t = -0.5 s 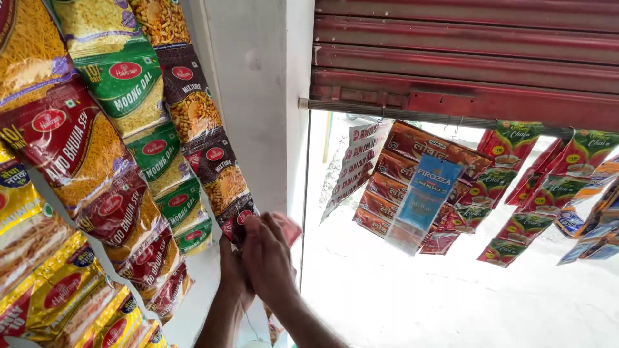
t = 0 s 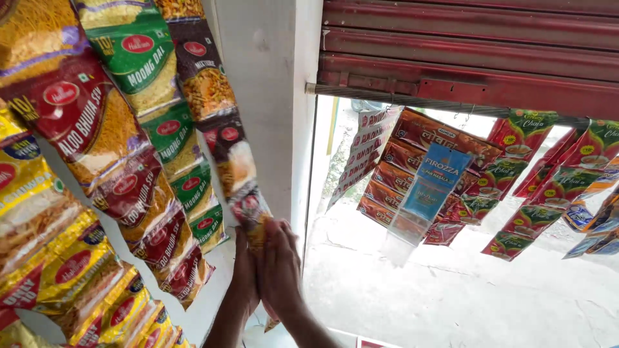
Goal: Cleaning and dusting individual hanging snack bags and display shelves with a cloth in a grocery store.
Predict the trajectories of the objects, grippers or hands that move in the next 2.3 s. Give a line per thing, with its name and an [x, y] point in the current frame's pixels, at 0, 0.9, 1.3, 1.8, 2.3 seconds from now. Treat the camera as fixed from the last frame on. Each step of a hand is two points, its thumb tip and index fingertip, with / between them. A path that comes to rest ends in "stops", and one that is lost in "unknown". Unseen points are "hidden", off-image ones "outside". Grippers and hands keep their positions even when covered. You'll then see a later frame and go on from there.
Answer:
strip of dark brown Mixture snack packets: [219, 130] [203, 131] [189, 139] [200, 144] [185, 139]
pink cleaning cloth: [272, 311] [284, 318] [271, 325] [281, 313] [270, 319]
left hand: [238, 229]/[273, 225] [267, 252]/[291, 246] [241, 245]/[261, 245] [288, 257]/[294, 250] [247, 243]/[234, 230]
right hand: [271, 240]/[273, 225] [283, 263]/[289, 241] [278, 284]/[285, 276] [298, 259]/[286, 253] [288, 281]/[284, 283]

